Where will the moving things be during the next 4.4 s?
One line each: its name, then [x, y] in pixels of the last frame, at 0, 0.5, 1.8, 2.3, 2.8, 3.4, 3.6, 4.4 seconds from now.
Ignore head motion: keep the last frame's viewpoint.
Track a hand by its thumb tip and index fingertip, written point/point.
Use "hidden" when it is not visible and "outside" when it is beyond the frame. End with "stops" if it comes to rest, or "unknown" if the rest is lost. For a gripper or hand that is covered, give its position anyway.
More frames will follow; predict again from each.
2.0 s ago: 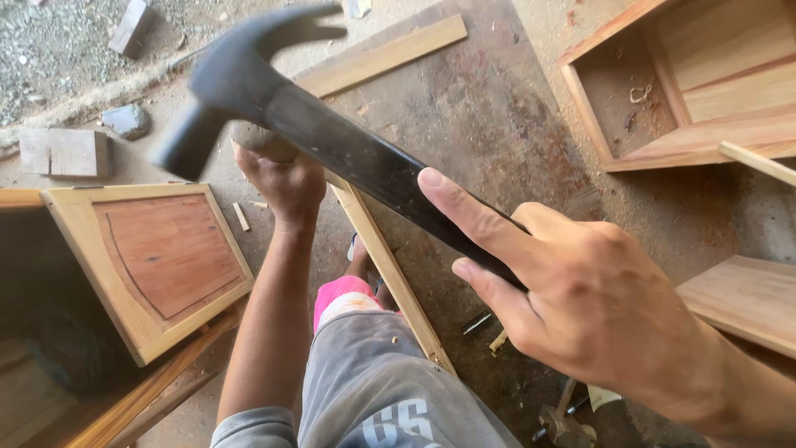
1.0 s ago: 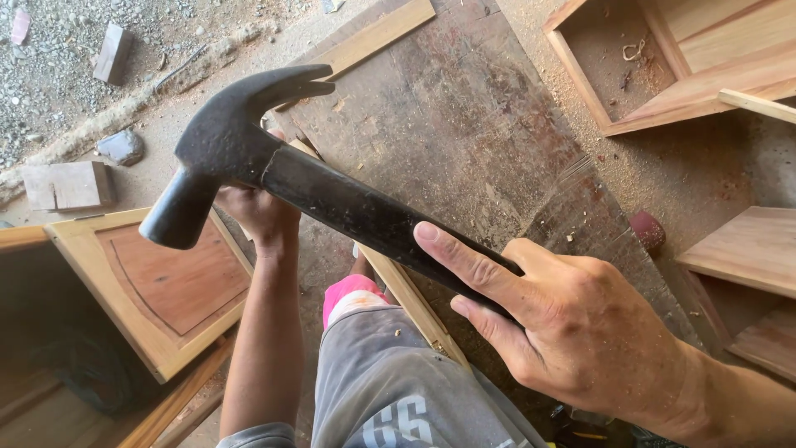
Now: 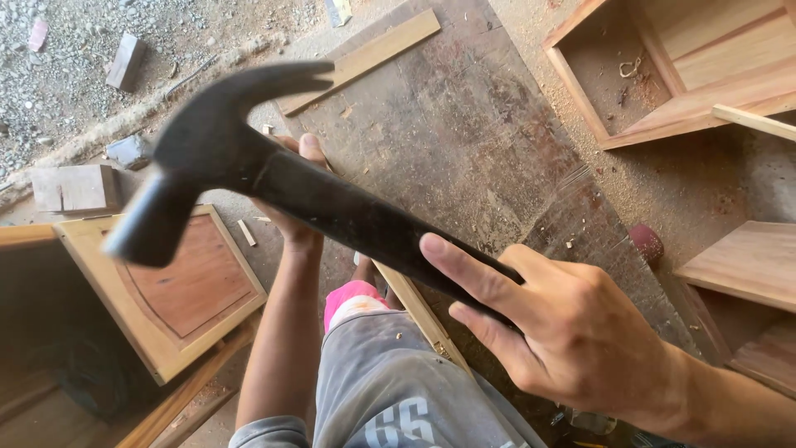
black claw hammer: [342, 212] [389, 220] [441, 226] [418, 199] [431, 228] stops
wood-handled chisel: [286, 156] [250, 153] [303, 157] [339, 186] [283, 186] [282, 185] [279, 186] [291, 182]
left hand: [310, 140]/[304, 155] [278, 124]/[258, 132] [332, 144]/[328, 145] [369, 180]/[364, 158] [314, 169]/[309, 178] [304, 168]/[298, 168] [303, 171]/[297, 173] [314, 166]/[308, 165]
right hand: [461, 320]/[436, 233] [477, 321]/[458, 232] [515, 337]/[504, 255] [489, 300]/[464, 220] [500, 325]/[486, 248] stops

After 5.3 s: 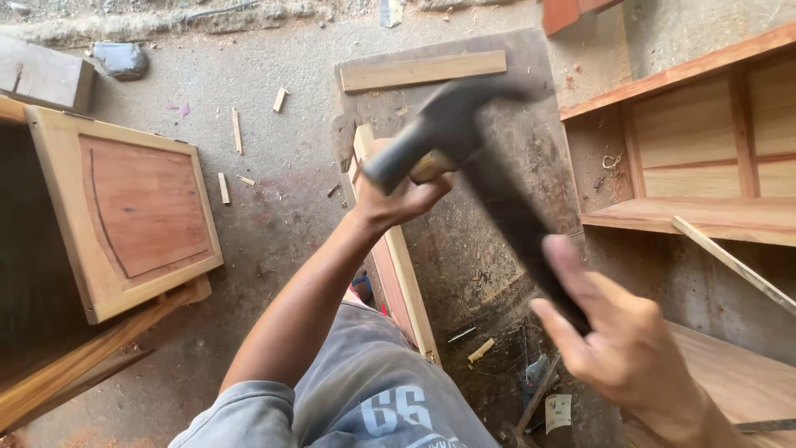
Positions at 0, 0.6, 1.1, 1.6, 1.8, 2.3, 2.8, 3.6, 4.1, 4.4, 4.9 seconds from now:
black claw hammer: [504, 205] [518, 205] [711, 127] [583, 110] [598, 86] [531, 127] [759, 132] [487, 152] [537, 135] [604, 99] [495, 132]
wood-handled chisel: [417, 174] [381, 144] [381, 139] [385, 131] [385, 129] [374, 141] [390, 147] [384, 143] [366, 141] [375, 142] [386, 139]
left hand: [446, 170]/[443, 159] [418, 138]/[406, 134] [413, 128]/[401, 130] [413, 114]/[401, 118] [416, 114]/[405, 113] [410, 132]/[398, 133] [416, 130]/[405, 132] [415, 129]/[403, 126] [397, 126]/[381, 134] [402, 124]/[389, 133] [411, 123]/[397, 125]
right hand: [546, 307]/[590, 245] [549, 326]/[569, 238] [661, 302]/[674, 307] [671, 253]/[678, 204] [633, 234]/[641, 193] [564, 250]/[571, 150] [732, 279]/[744, 274] [546, 243]/[564, 139] [566, 259]/[581, 159] [607, 246]/[657, 136] [535, 253]/[540, 145]

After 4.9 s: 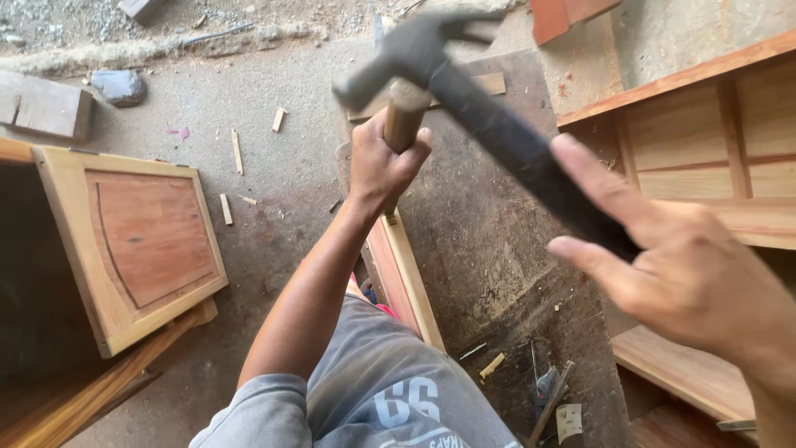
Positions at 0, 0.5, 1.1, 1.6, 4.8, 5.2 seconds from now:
black claw hammer: [512, 143] [511, 146] [599, 106] [554, 128] [444, 256] [447, 258]
wood-handled chisel: [398, 149] [402, 167] [402, 151] [396, 146] [346, 195] [309, 118]
left hand: [423, 133]/[408, 135] [426, 158]/[413, 160] [425, 136]/[415, 138] [420, 131]/[408, 134] [360, 196]/[366, 183] [337, 83]/[325, 95]
right hand: [554, 261]/[557, 156] [549, 255]/[556, 163] [613, 240]/[645, 140] [595, 243]/[589, 200] [396, 270]/[397, 267] [439, 270]/[467, 264]

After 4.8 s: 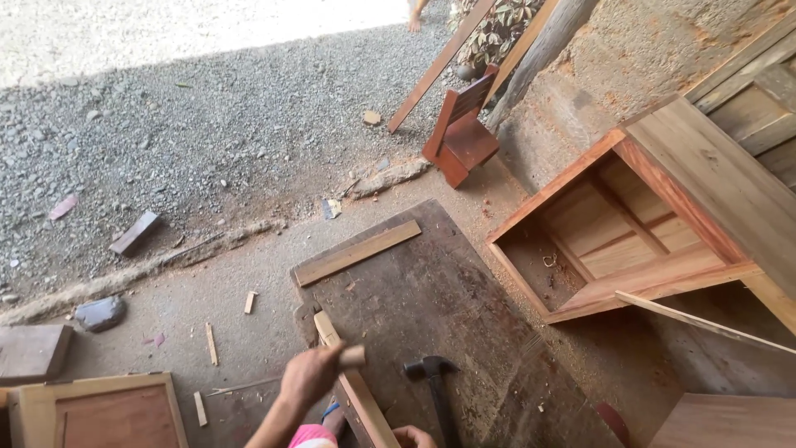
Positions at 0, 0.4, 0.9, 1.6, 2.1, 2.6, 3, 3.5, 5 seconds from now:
black claw hammer: [440, 401] [446, 403] [446, 403] [457, 413] [464, 388] [486, 195] [434, 210] [421, 256] [400, 249]
wood-handled chisel: [326, 363] [273, 312] [281, 300] [296, 294] [337, 296] [335, 289] [335, 286] [336, 299] [336, 290]
left hand: [338, 361]/[343, 347] [290, 283]/[284, 292] [291, 267]/[290, 289] [314, 269]/[309, 287] [352, 273]/[344, 277] [354, 267]/[346, 271] [354, 267]/[345, 266] [359, 286]/[352, 293] [352, 272]/[343, 268]
right hand: [395, 430]/[398, 427] [441, 418]/[468, 404] [441, 428]/[458, 408] [446, 436]/[465, 418] [457, 410]/[462, 398] [448, 231]/[447, 204] [426, 258]/[422, 221] [435, 294]/[435, 260] [432, 275]/[426, 248]

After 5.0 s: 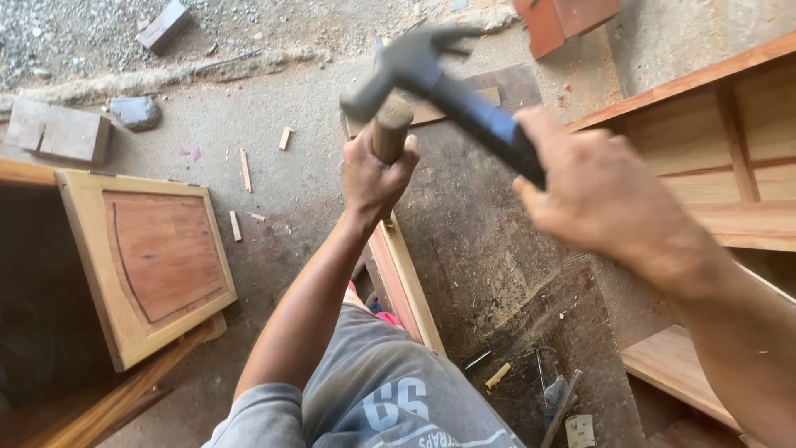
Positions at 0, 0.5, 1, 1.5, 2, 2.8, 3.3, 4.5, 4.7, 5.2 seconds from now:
black claw hammer: [491, 127] [490, 140] [550, 124] [471, 138] [477, 150] [680, 80] [481, 137] [555, 96] [650, 73] [480, 128]
wood-handled chisel: [386, 159] [393, 180] [374, 152] [381, 152] [389, 164] [391, 157] [385, 149] [370, 143] [381, 145] [390, 149]
left hand: [410, 140]/[399, 132] [415, 162]/[402, 169] [398, 138]/[387, 143] [406, 139]/[398, 137] [418, 150]/[404, 145] [415, 136]/[406, 143] [404, 134]/[394, 133] [393, 126]/[387, 137] [404, 128]/[394, 134] [414, 127]/[404, 133]
right hand: [529, 174]/[530, 134] [513, 190]/[530, 157] [546, 180]/[566, 130] [521, 168]/[516, 137] [518, 189]/[519, 159] [574, 126]/[597, 58] [518, 176]/[522, 138] [551, 163]/[576, 105] [577, 122]/[612, 67] [512, 168]/[527, 123]

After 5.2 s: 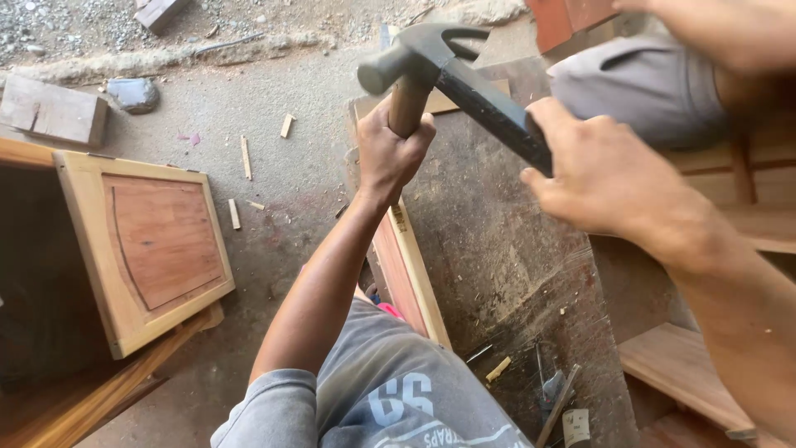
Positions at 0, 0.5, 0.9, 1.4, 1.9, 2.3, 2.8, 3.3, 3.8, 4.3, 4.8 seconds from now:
black claw hammer: [500, 118] [506, 115] [561, 112] [775, 195] [725, 179] [539, 95] [522, 129] [588, 95] [670, 199] [629, 83] [533, 122]
wood-handled chisel: [400, 137] [405, 140] [397, 130] [411, 128] [408, 136] [405, 135] [414, 155] [395, 135] [406, 136] [401, 131] [390, 132]
left hand: [427, 115]/[416, 121] [436, 125]/[423, 127] [425, 119]/[407, 125] [435, 115]/[424, 121] [434, 120]/[424, 121] [428, 120]/[419, 126] [440, 145]/[426, 145] [421, 118]/[407, 127] [432, 117]/[422, 122] [427, 111]/[415, 120] [420, 119]/[407, 123]
right hand: [531, 161]/[548, 114] [538, 164]/[543, 117] [556, 170]/[578, 102] [628, 97]/[668, 72] [576, 111]/[602, 124] [573, 162]/[583, 117] [539, 183]/[544, 128] [573, 166]/[598, 106] [563, 166]/[581, 149] [562, 112]/[590, 54] [544, 186]/[570, 142]

